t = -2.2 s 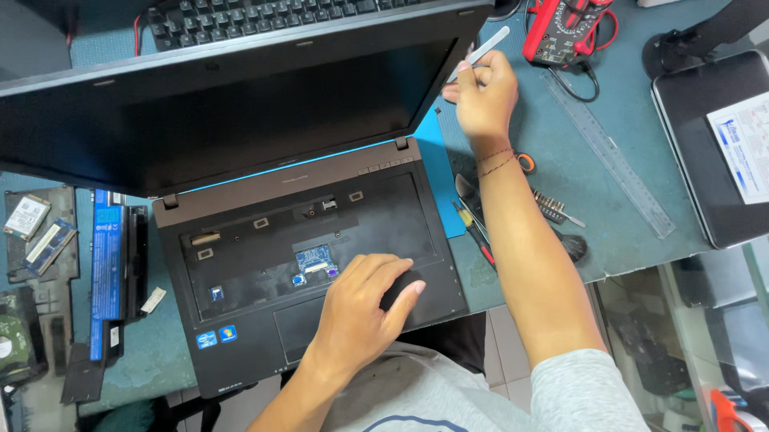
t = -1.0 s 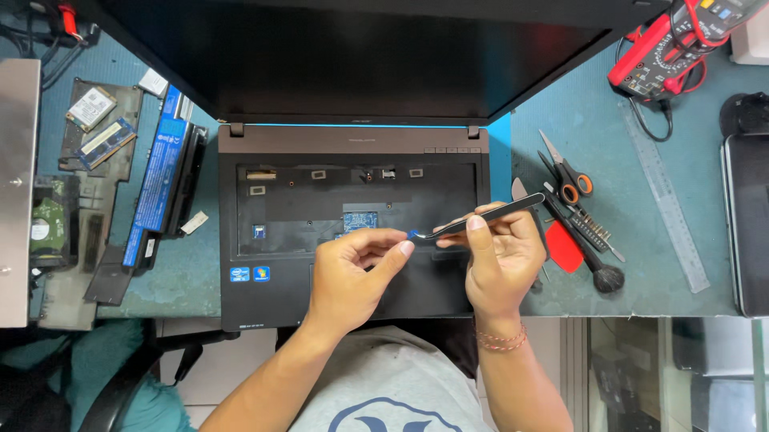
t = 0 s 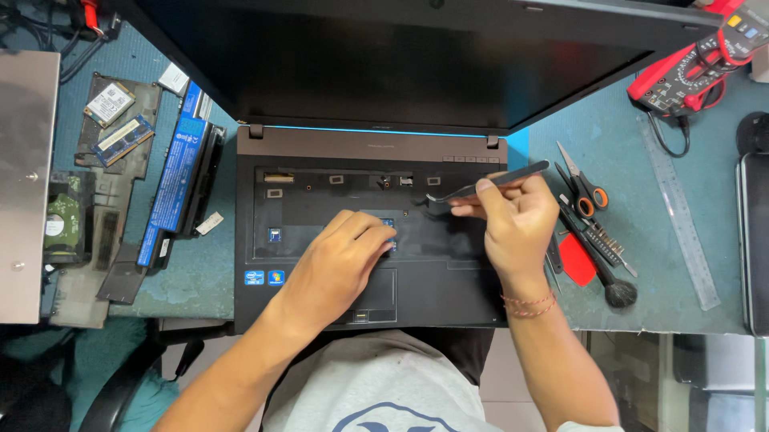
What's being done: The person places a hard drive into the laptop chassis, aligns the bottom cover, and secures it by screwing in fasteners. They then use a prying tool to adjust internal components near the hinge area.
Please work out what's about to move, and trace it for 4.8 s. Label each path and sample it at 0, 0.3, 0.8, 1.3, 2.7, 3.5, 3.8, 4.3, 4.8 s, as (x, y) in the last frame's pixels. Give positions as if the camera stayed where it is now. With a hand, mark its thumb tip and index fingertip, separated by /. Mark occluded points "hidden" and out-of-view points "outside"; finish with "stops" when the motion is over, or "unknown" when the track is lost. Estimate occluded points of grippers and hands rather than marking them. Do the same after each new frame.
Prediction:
black curved tweezers: (488, 184) (468, 162) (466, 170) (474, 164) (443, 182) (436, 147) (447, 149) (425, 176) (397, 186)
small ribbon cable with blue tab: (406, 227) (407, 213) (407, 192) (409, 175) (406, 178) stops
left hand: (386, 248)/(393, 242) (379, 225)/(390, 222) (401, 194)/(408, 193) (398, 202)/(398, 204) (388, 220)/(397, 215) (391, 219)/(397, 218) stops
right hand: (484, 189)/(490, 189) (454, 171)/(460, 175) (456, 177)/(465, 180) (466, 180)/(471, 180) (427, 184)/(425, 180) (434, 155)/(428, 129) (447, 159)/(443, 144) (424, 178)/(414, 164) (410, 183)/(387, 170)

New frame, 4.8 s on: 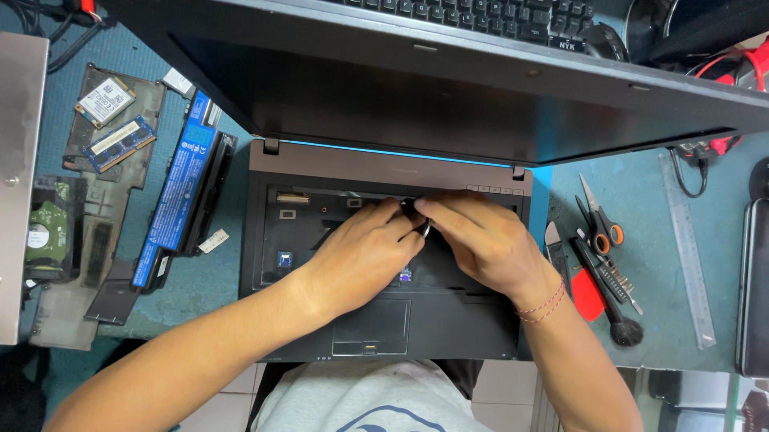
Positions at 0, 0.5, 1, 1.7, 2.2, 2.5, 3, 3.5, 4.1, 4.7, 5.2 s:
black curved tweezers: (425, 226) (465, 178) (456, 184) (458, 174) (466, 170) (460, 170) (447, 168) (434, 170) (424, 170) (464, 213) (430, 205)
small ribbon cable with blue tab: (426, 209) (425, 208) (427, 209) (426, 210) (426, 208) (426, 209) (429, 209) (428, 209) hidden hidden (376, 196)
left hand: (413, 251)/(414, 249) (407, 257)/(416, 255) (413, 257)/(411, 253) (414, 259)/(411, 257) (409, 260)/(415, 257) (411, 265)/(418, 259) (408, 258)/(414, 249) (401, 259)/(409, 250) (404, 253)/(418, 247) (404, 218)/(401, 220) (375, 206)/(380, 203)
right hand: (438, 222)/(418, 210) (462, 190)/(460, 171) (456, 191)/(454, 180) (457, 188)/(452, 168) (461, 184)/(459, 171) (457, 183)/(454, 171) (446, 184)/(442, 168) (439, 185)/(432, 169) (430, 188)/(424, 170) (445, 219)/(448, 205) (430, 221)/(429, 207)

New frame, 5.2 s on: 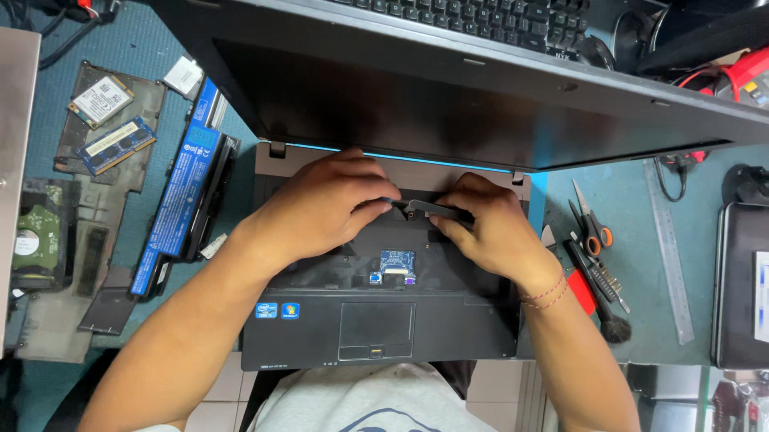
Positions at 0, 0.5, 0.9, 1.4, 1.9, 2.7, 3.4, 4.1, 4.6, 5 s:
black curved tweezers: (437, 210) (429, 201) (423, 202) (428, 203) (435, 200) (436, 201) (489, 207) (468, 228) (470, 228) (509, 217)
small ribbon cable with blue tab: (388, 200) (380, 196) (380, 194) (379, 193) (380, 194) (383, 195) (396, 210) (405, 223) (405, 225) (439, 217)
left hand: (387, 210)/(392, 208) (381, 205)/(388, 202) (379, 204)/(384, 201) (377, 205)/(381, 200) (378, 204)/(385, 201) (378, 206)/(385, 201) (392, 219)/(399, 213) (403, 230)/(408, 227) (403, 234)/(406, 230) (408, 249)/(406, 225)
right hand: (438, 226)/(436, 212) (440, 223)/(446, 220) (436, 225)/(448, 221) (442, 226)/(444, 217) (441, 222)/(440, 210) (440, 221)/(440, 210) (481, 226)/(470, 218) (463, 234)/(467, 225) (463, 233)/(467, 227) (503, 223)/(506, 220)

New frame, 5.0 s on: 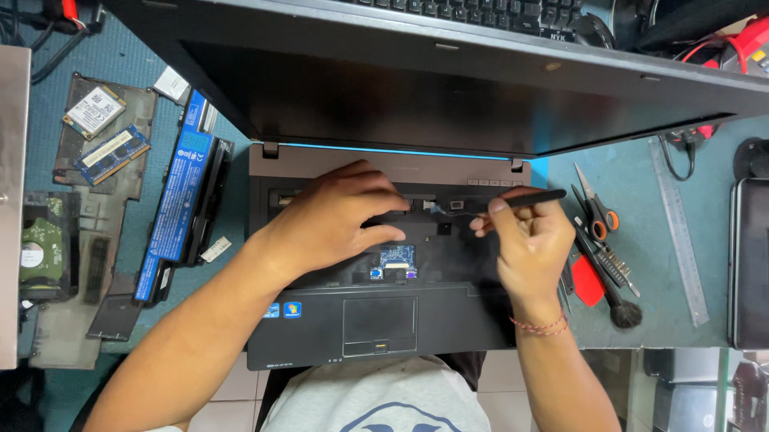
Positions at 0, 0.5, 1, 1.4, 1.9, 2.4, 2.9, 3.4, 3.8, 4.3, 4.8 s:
black curved tweezers: (505, 204) (506, 202) (500, 207) (496, 206) (493, 203) (492, 194) (492, 193) (490, 199) (489, 208) (492, 214) (529, 219)
left hand: (403, 243)/(400, 219) (428, 235)/(423, 213) (425, 218)/(416, 218) (425, 222)/(419, 216) (424, 227)/(425, 212) (425, 227)/(430, 214) (426, 225)/(432, 214) (427, 226)/(433, 214) (426, 225)/(433, 213) (427, 225)/(433, 216) (425, 225)/(430, 209)
right hand: (499, 210)/(502, 208) (492, 205)/(497, 209) (484, 210)/(491, 213) (483, 208)/(487, 211) (477, 208)/(480, 211) (477, 202)/(480, 201) (475, 202)/(478, 203) (478, 204)/(478, 204) (478, 207)/(476, 212) (481, 211)/(483, 216) (522, 221)/(516, 224)

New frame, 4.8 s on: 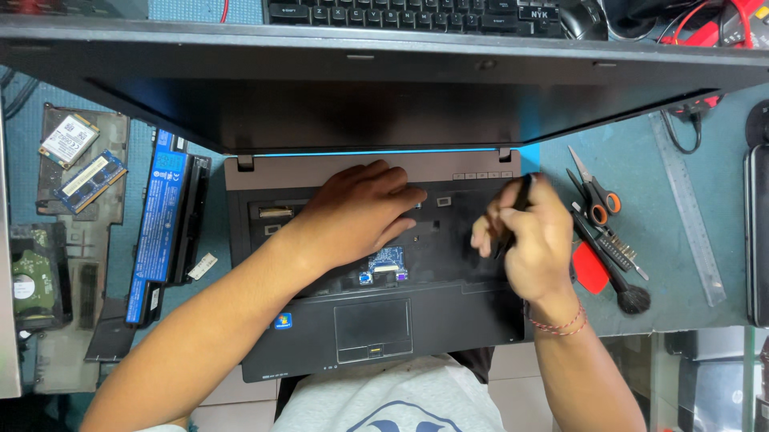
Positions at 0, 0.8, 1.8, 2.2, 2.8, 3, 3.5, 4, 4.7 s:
black curved tweezers: (514, 214) (438, 221) (437, 201) (431, 197) (432, 197) (431, 198) (453, 209) (443, 230) (460, 235)
left hand: (409, 227)/(414, 209) (403, 229)/(399, 218) (399, 228)/(394, 219) (402, 229)/(393, 219) (403, 230)/(396, 220) stops
right hand: (507, 216)/(502, 219) (422, 229)/(446, 257) (422, 209)/(430, 216) (422, 210)/(432, 211) (421, 211)/(428, 211) (418, 208)/(422, 211) (436, 214)/(438, 219) (418, 247)/(445, 262) (428, 246)/(414, 218)

